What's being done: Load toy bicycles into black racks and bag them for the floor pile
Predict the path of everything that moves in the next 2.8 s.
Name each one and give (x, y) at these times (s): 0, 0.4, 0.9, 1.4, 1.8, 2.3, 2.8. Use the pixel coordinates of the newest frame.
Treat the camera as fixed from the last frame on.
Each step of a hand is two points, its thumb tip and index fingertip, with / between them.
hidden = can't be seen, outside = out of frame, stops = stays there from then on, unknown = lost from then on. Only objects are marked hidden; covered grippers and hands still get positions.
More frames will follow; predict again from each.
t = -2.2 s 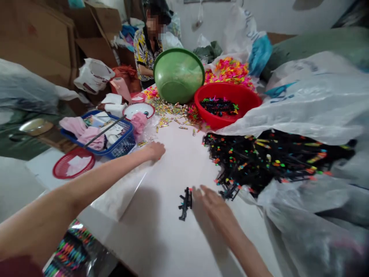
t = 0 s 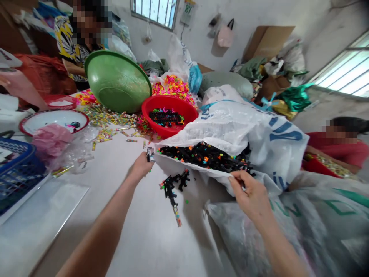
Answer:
white sack of black toy guns: (231, 142) (242, 143) (239, 146) (238, 152) (245, 155) (241, 159) (242, 163)
bunch of black toy guns: (176, 183) (176, 183) (187, 180) (180, 204) (214, 156) hidden hidden
black toy gun with candy tube: (174, 208) (174, 208) (174, 208) (174, 208) (174, 208) (183, 228) (197, 175)
left hand: (154, 162)/(153, 155) (217, 154)/(232, 149) (189, 190)/(182, 174) (167, 209)/(174, 205) (206, 174)/(207, 173) (188, 228)/(189, 216) (184, 201)/(195, 182)
right hand: (230, 177)/(229, 177) (245, 184)/(241, 183) (261, 170)/(257, 170) (257, 188)/(249, 188) (239, 214)/(231, 214) (247, 209)/(240, 209) (241, 238)/(233, 237)

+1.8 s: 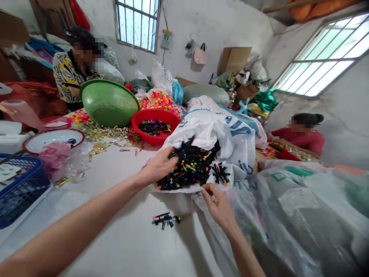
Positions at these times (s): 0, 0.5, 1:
black toy gun with candy tube: (167, 220) (178, 219) (186, 172)
left hand: (177, 162)/(181, 163) (173, 210)/(175, 202) (167, 186)/(174, 172)
right hand: (204, 188)/(202, 190) (209, 184)/(207, 186) (207, 205)/(204, 207)

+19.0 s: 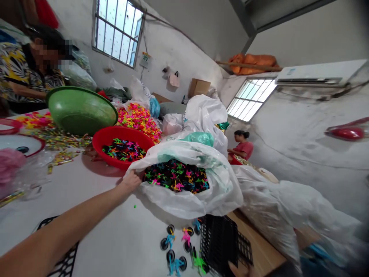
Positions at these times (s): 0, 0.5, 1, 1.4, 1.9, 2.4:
white sack of toy bicycles: hidden (191, 185) (187, 179) (189, 181) (188, 179) (190, 171)
right hand: (232, 268)/(229, 244) (178, 168)/(178, 165) (167, 199)/(165, 189) (191, 186)/(195, 182) (178, 219)/(176, 207) (187, 205)/(182, 204)

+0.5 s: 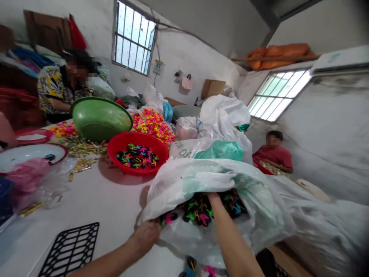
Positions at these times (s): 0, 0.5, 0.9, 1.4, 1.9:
white sack of toy bicycles: (210, 200) (206, 194) (208, 196) (208, 194) (209, 182)
left hand: (152, 228)/(159, 226) (151, 209)/(159, 201) (178, 225)/(178, 206) (173, 218)/(168, 203) (179, 212)/(176, 208)
right hand: (196, 180)/(195, 176) (185, 219)/(182, 206) (211, 203)/(216, 198) (199, 248)/(196, 231) (207, 227)/(201, 223)

